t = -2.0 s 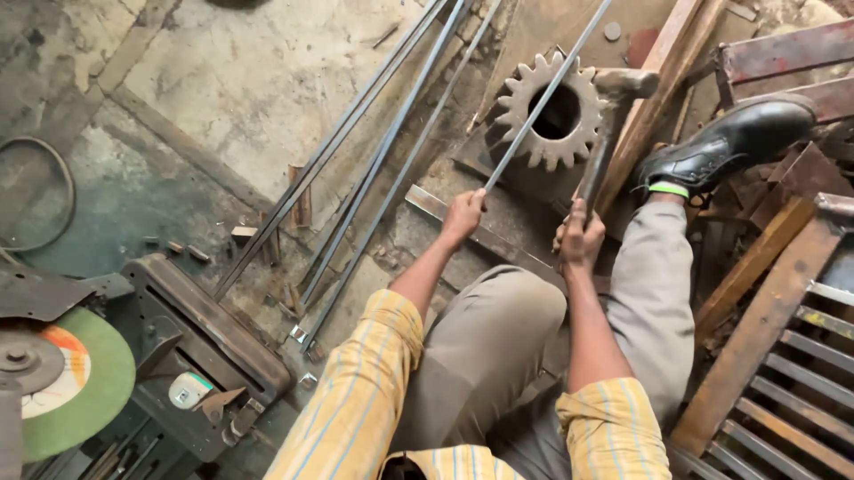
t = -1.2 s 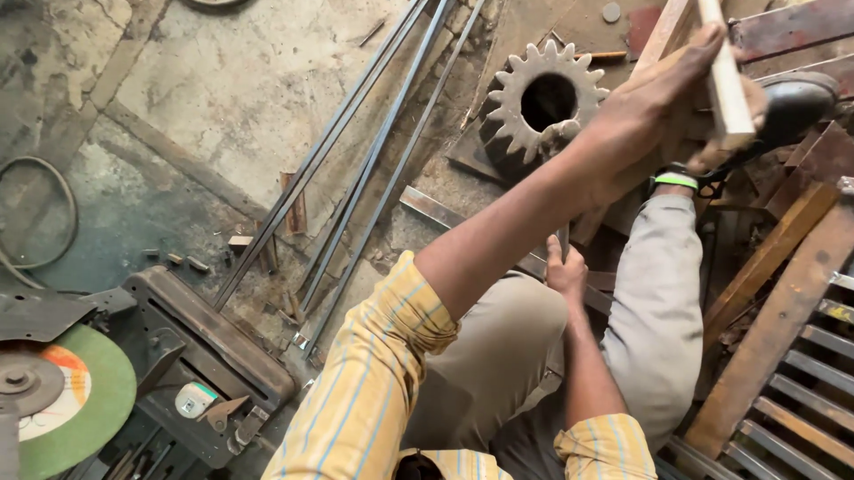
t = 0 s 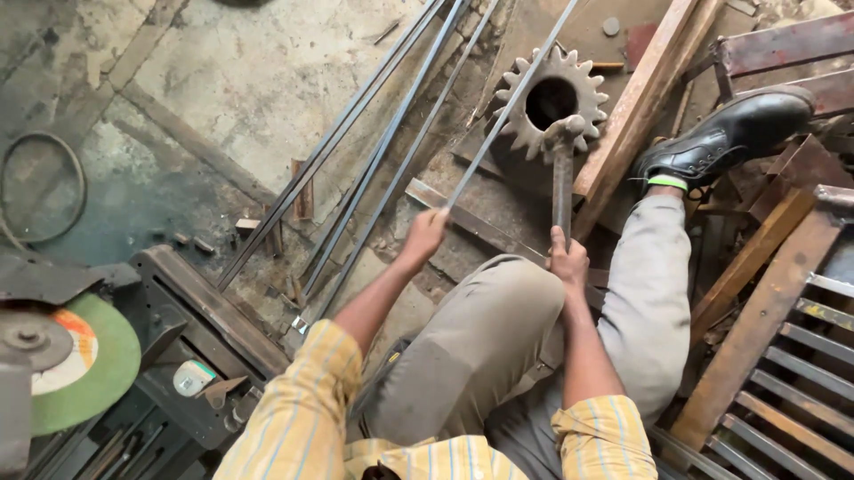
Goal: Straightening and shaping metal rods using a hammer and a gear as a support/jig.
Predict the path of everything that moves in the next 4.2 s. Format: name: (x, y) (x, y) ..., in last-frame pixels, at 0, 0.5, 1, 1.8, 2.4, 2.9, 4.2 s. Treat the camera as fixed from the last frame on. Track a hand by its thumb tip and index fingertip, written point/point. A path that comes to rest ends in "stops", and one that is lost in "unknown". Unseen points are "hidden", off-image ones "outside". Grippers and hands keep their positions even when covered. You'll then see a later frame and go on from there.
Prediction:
ball-peen hammer: (562, 193) (730, 127) (588, 150) (567, 229) (533, 361) (533, 361) (537, 242)
long square metal rod: (507, 109) (495, 147) (498, 147) (462, 201) outside (277, 245) (683, 79)
left hand: (446, 210)/(448, 226) (381, 309)/(377, 312) (383, 313)/(380, 315) (328, 381)/(326, 378) (391, 296)/(379, 264) outside (664, 130)/(676, 134)
right hand: (556, 229)/(552, 254) (651, 192)/(628, 192) (563, 201)/(554, 223) (506, 151)/(485, 162) outside (427, 165)/(417, 156) (533, 276)/(540, 262)

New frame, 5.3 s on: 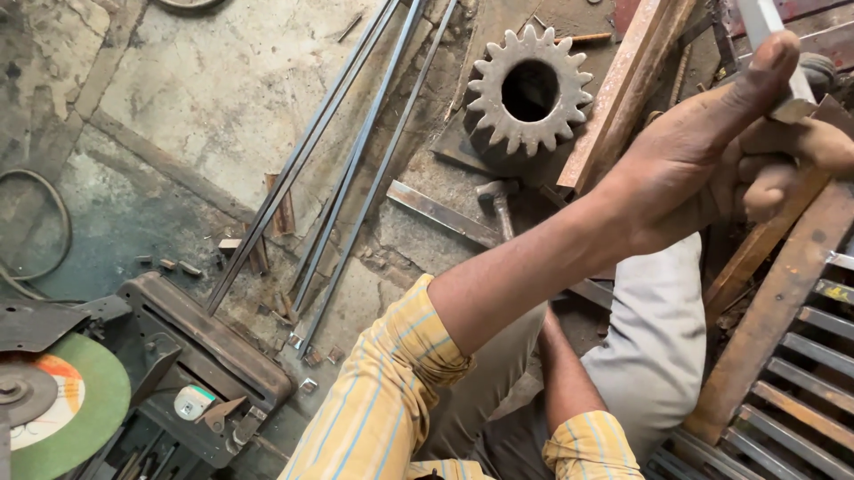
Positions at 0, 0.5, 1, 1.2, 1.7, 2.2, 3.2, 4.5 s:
ball-peen hammer: (504, 223) (504, 214) (523, 223) (577, 184) (551, 133) (550, 186) (550, 155) (568, 111)
long square metal rod: (771, 40) (706, 33) (481, 113) (488, 127) (486, 135) (506, 106) (786, 21) (518, 75)
left hand: (753, 58)/(828, 120) (705, 69)/(741, 127) (407, 231)/(401, 238) (402, 263)/(402, 274) (394, 282)/(396, 296) (459, 223)/(470, 236) (734, 41)/(805, 14) (454, 175)/(452, 185)
right hand: (518, 270)/(525, 257) (516, 261)/(520, 249) (519, 262)/(519, 243) (565, 241)/(589, 208) (542, 171)/(564, 141) (541, 219)/(563, 196) (534, 237)/(545, 231) (559, 152)/(556, 161)

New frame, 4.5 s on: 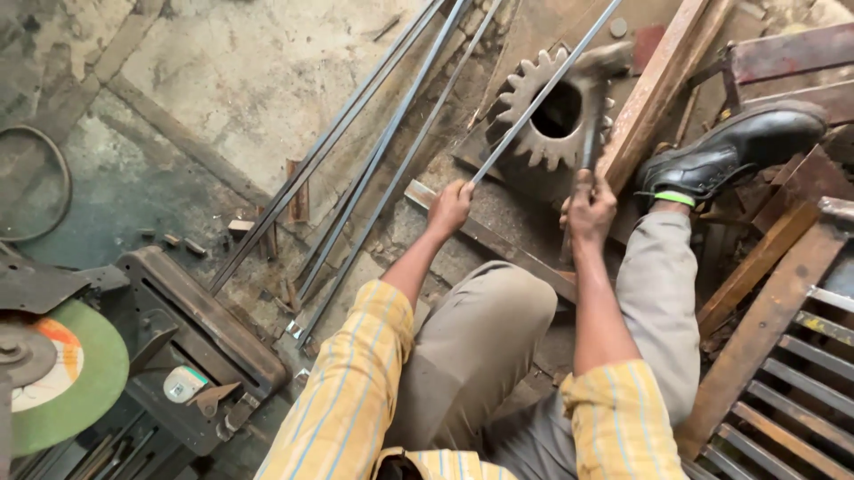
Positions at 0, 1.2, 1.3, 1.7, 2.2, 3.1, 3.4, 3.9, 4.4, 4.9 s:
ball-peen hammer: (590, 133) (565, 230) (570, 244) (558, 186) (558, 187) (681, 155) (605, 120) (560, 194) (555, 202) (552, 202)
long square metal rod: (542, 96) (649, 94) (701, 91) (783, 84) (788, 84) (483, 149) (480, 159) (468, 169) (439, 171) (434, 190)
left hand: (470, 183)/(467, 193) (640, 143)/(675, 125) (687, 139)/(726, 100) (760, 102)/(787, 66) (763, 69)/(816, 120) (385, 291)/(385, 311) (375, 314)/(376, 329) (383, 342)/(378, 355) (367, 324)/(358, 314) (366, 260)/(352, 236)
right hand: (579, 170)/(574, 180) (561, 232)/(555, 248) (562, 234)/(557, 245) (545, 251)/(562, 235) (544, 250)/(558, 236) (629, 229)/(600, 226) (570, 187)/(557, 199) (553, 230)/(553, 249) (551, 235)/(551, 258) (549, 237)/(549, 261)

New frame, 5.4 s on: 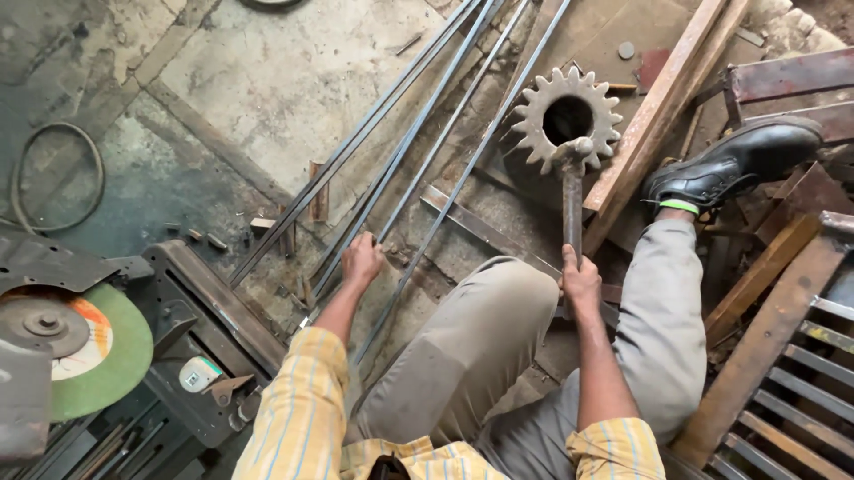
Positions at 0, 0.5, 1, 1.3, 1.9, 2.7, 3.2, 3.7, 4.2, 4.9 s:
ball-peen hammer: (572, 211) (577, 211) (801, 153) (631, 126) (627, 131) (611, 187) (605, 199) (616, 154) (599, 186) (627, 185)
long square metal rod: (438, 147) (482, 165) (474, 241) (471, 235) (470, 247) (498, 214) (562, 140) (778, 98) (816, 101) (563, 105)
left hand: (378, 246)/(372, 240) (365, 317)/(359, 324) (329, 404)/(319, 430) (328, 405)/(312, 430) (324, 418)/(318, 425) (358, 366)/(346, 395) (510, 222)/(509, 227) (767, 141)/(799, 114) (798, 110)/(845, 145) (496, 180)/(492, 188)
right hand: (567, 245)/(563, 264) (573, 242)/(563, 266) (729, 209)/(688, 209) (640, 149)/(627, 172) (617, 157)/(602, 184) (601, 221)/(600, 242) (595, 239)/(598, 258) (595, 252)/(593, 260) (570, 271)/(579, 274) (614, 238)/(589, 255)

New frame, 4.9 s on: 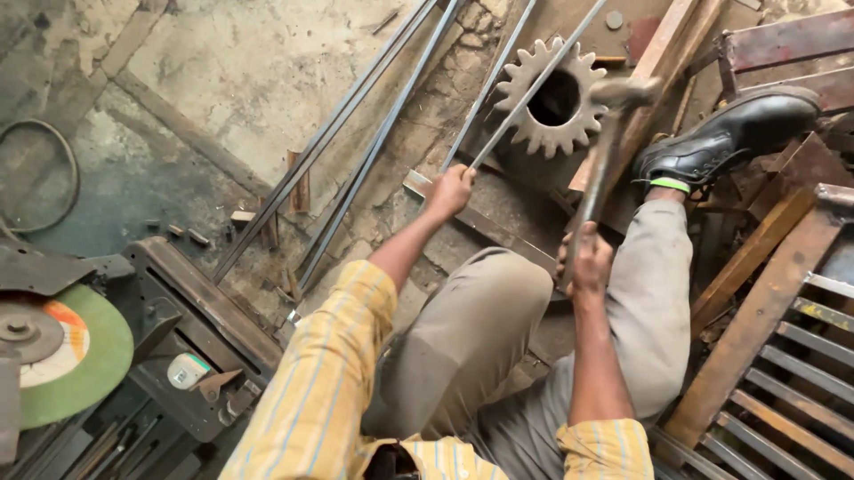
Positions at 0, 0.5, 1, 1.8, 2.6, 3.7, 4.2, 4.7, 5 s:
ball-peen hammer: (603, 167) (651, 106) (705, 88) (561, 224) (558, 166) (614, 164) (560, 132) (572, 124) (596, 182)
long square metal rod: (534, 87) (557, 62) (526, 91) (585, 111) (777, 47) (517, 115) (490, 140) (487, 147) (494, 135)
left hand: (472, 169)/(469, 176) (487, 145)/(479, 151) (441, 200)/(436, 205) (553, 168)/(569, 190) (761, 68)/(792, 78) (421, 240)/(420, 242) (376, 291)/(378, 295) (365, 317)/(368, 324) (391, 285)/(394, 295)
right hand: (593, 222)/(570, 240) (602, 179)/(602, 178) (639, 151)/(615, 148) (548, 237)/(559, 248) (545, 248)/(556, 249) (594, 225)/(581, 233) (569, 178)/(562, 192) (568, 181)/(564, 187) (591, 219)/(574, 245)

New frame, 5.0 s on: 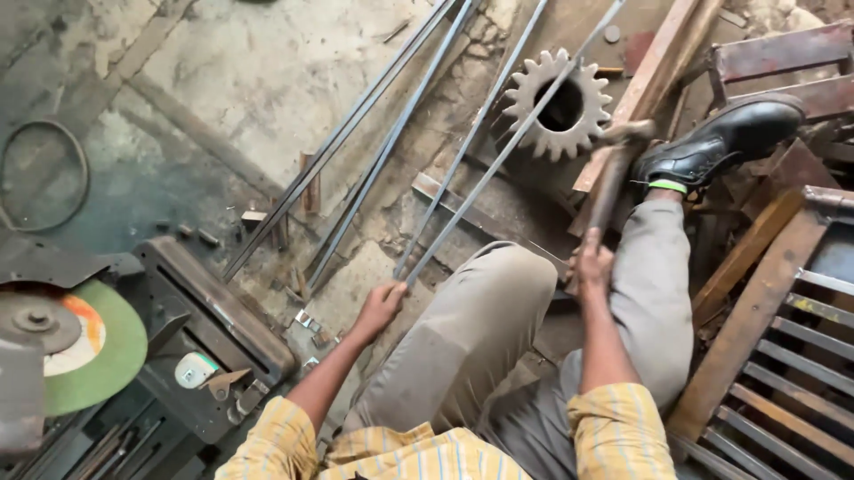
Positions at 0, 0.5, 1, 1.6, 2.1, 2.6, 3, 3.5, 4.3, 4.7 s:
ball-peen hammer: (606, 193) (581, 238) (586, 231) (588, 193) (586, 192) (724, 144) (612, 131) (598, 148) (572, 198) (578, 217)
long square metal rod: (511, 144) (632, 109) (785, 83) (589, 106) (541, 122) (552, 110) (544, 110) (539, 114) (557, 186) (660, 233)
left hand: (404, 283)/(405, 294) (629, 126)/(631, 147) (764, 40)/(810, 56) (589, 115)/(585, 139) (447, 231)/(443, 253) (478, 192)/(476, 196) (466, 205)/(463, 208) (464, 212)/(467, 226) (583, 135)/(591, 145) (659, 152)/(684, 130)
right hand: (599, 227)/(582, 252) (574, 239)/(566, 261) (579, 238)/(568, 259) (579, 232)/(570, 257) (576, 234)/(567, 260) (659, 209)/(628, 212) (598, 185)/(585, 202) (582, 196)/(576, 219) (566, 224)/(566, 240) (571, 225)/(570, 249)

